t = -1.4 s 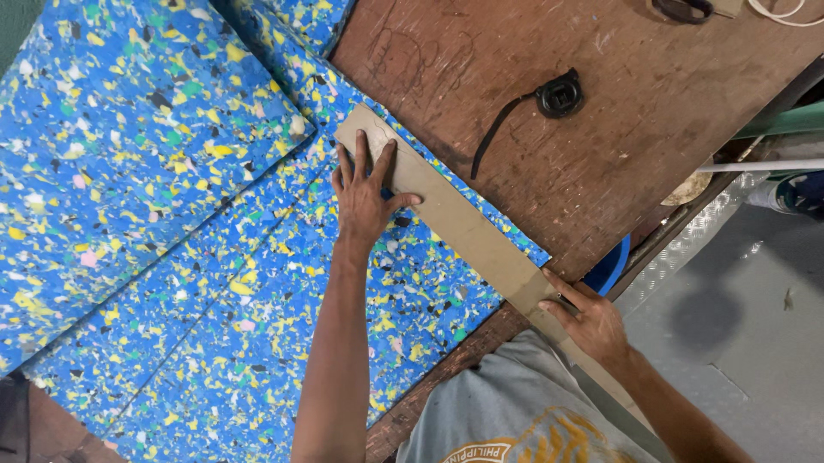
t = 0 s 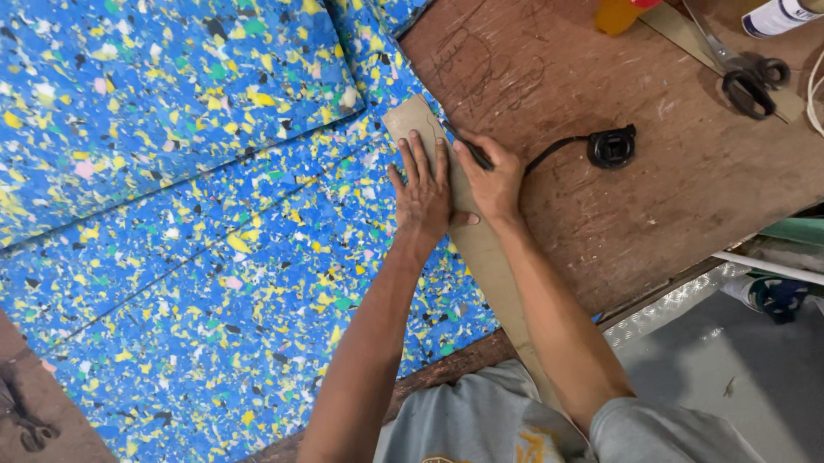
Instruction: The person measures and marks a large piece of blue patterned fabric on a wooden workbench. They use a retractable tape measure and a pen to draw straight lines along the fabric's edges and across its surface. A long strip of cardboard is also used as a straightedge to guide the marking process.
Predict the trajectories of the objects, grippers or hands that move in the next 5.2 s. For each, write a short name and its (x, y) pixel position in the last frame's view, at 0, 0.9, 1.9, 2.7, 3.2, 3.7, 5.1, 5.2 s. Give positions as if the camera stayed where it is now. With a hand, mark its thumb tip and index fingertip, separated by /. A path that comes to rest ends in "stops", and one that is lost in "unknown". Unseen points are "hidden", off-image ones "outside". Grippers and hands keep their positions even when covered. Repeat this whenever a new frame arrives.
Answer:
long cardboard strip: (487, 264) (497, 274) (488, 263) (484, 259) (492, 261) (509, 299) (354, 369) (356, 365)
black marker pen: (471, 149) (563, 319) (503, 224) (441, 63) (584, 373) (592, 388) (454, 428) (452, 426)
left hand: (475, 226)/(437, 139) (483, 228)/(444, 139) (479, 223)/(442, 140) (480, 225)/(442, 141) (480, 216)/(440, 131) (475, 232)/(442, 140) (231, 355)/(234, 304) (245, 342)/(254, 302)
right hand: (460, 144)/(463, 131) (549, 314)/(553, 305) (491, 222)/(494, 214) (440, 83)/(446, 85) (572, 362)/(578, 357) (578, 385)/(581, 380) (437, 419)/(446, 414) (436, 418)/(445, 415)

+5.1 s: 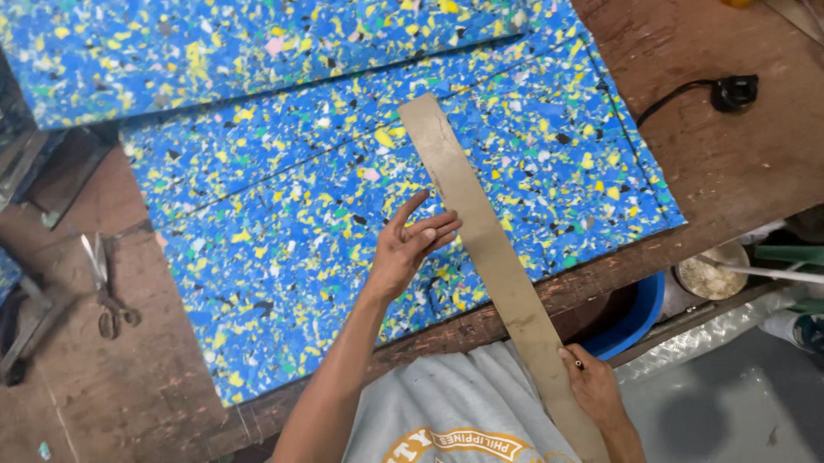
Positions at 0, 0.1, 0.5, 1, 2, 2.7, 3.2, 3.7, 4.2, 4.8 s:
black marker pen: (577, 363) (574, 362) (576, 362) (565, 359) (554, 353) stops
left hand: (430, 230)/(425, 195) (434, 227)/(431, 203) (453, 203)/(425, 157) (455, 204)/(429, 150) (447, 207)/(424, 150) stops
right hand: (561, 352)/(564, 353) (558, 353)/(562, 356) (559, 353)/(560, 356) (549, 348)/(554, 355) (538, 344)/(538, 340) stops

